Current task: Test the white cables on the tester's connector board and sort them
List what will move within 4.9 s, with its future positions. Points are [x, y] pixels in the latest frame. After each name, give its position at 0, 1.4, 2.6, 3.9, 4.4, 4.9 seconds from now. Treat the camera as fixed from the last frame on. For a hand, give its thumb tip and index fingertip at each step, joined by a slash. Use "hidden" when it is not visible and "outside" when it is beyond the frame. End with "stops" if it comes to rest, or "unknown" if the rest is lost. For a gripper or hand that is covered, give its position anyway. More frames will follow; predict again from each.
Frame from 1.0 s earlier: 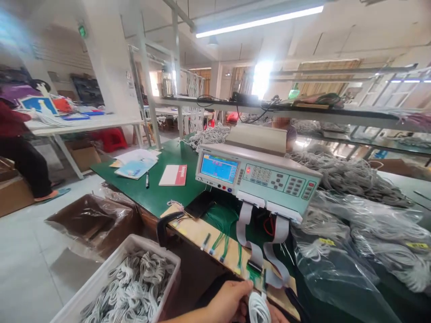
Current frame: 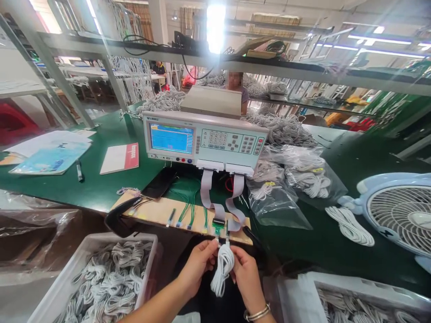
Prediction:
coiled white cable: [223, 268] [224, 257] hidden hidden hidden hidden
coiled white cable: hidden hidden hidden [239, 319] [251, 306] [252, 309]
left hand: [215, 241]/[217, 251] [217, 232]/[223, 241] outside/[221, 322] [233, 289]/[230, 266] [218, 250]/[220, 254] [219, 251]/[217, 255]
right hand: [226, 251]/[221, 248] [224, 240]/[218, 243] outside [228, 255]/[224, 258] [229, 250]/[227, 258] [229, 250]/[228, 258]

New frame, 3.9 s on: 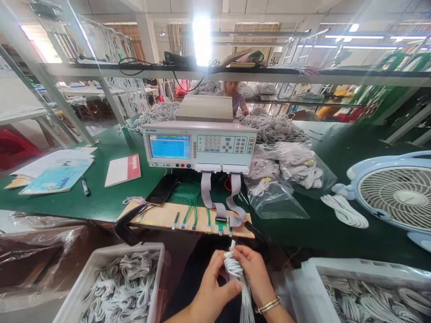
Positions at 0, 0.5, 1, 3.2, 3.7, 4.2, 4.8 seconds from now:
coiled white cable: [246, 305] [256, 292] [258, 295] hidden hidden [222, 276] [232, 261]
left hand: [238, 276]/[234, 258] [222, 245]/[225, 249] [222, 245]/[222, 251] unknown

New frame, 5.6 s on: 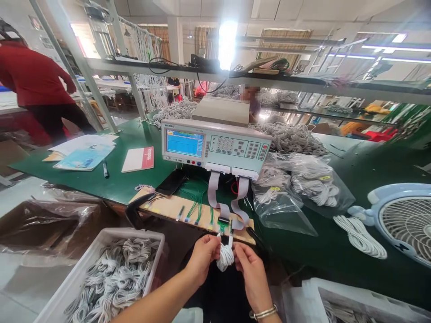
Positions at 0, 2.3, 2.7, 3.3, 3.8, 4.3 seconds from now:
coiled white cable: hidden hidden outside [219, 274] [224, 275] [226, 278]
coiled white cable: hidden hidden outside [247, 308] hidden hidden

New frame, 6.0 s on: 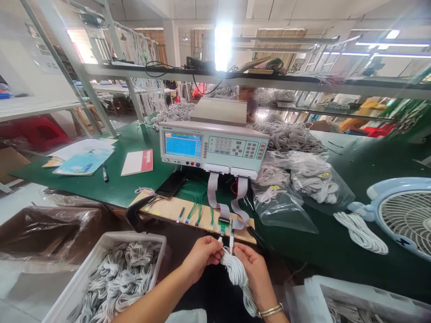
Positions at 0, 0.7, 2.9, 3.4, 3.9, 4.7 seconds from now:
coiled white cable: [249, 301] [241, 301] hidden hidden [223, 279] [220, 278]

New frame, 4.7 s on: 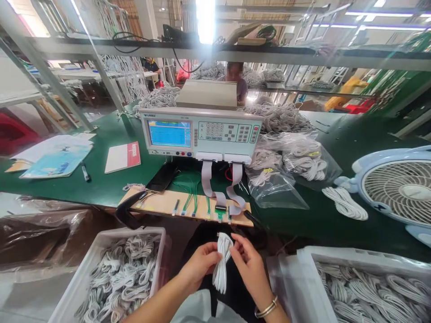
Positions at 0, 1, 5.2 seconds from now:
coiled white cable: [222, 262] [235, 253] hidden
left hand: [222, 255]/[225, 249] [220, 235]/[221, 226] [263, 311]/[267, 307]
right hand: [234, 248]/[231, 237] [231, 230]/[227, 227] outside/[402, 311]

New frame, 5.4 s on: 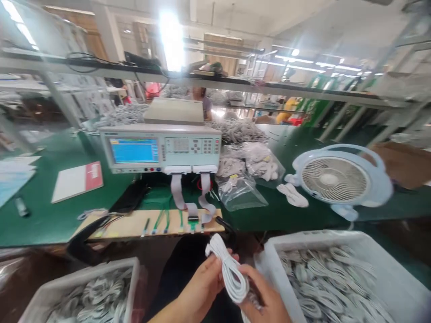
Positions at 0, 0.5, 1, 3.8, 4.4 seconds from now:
coiled white cable: [228, 267] [197, 264] [202, 269] hidden hidden
coiled white cable: [251, 306] hidden hidden [191, 262] [191, 268]
left hand: [218, 260]/[227, 255] [200, 258]/[203, 256] [204, 260]/[208, 265] unknown
right hand: [244, 296]/[237, 270] [208, 260]/[201, 243] [210, 261]/[210, 260] [166, 293]/[166, 298] [204, 252]/[203, 247]

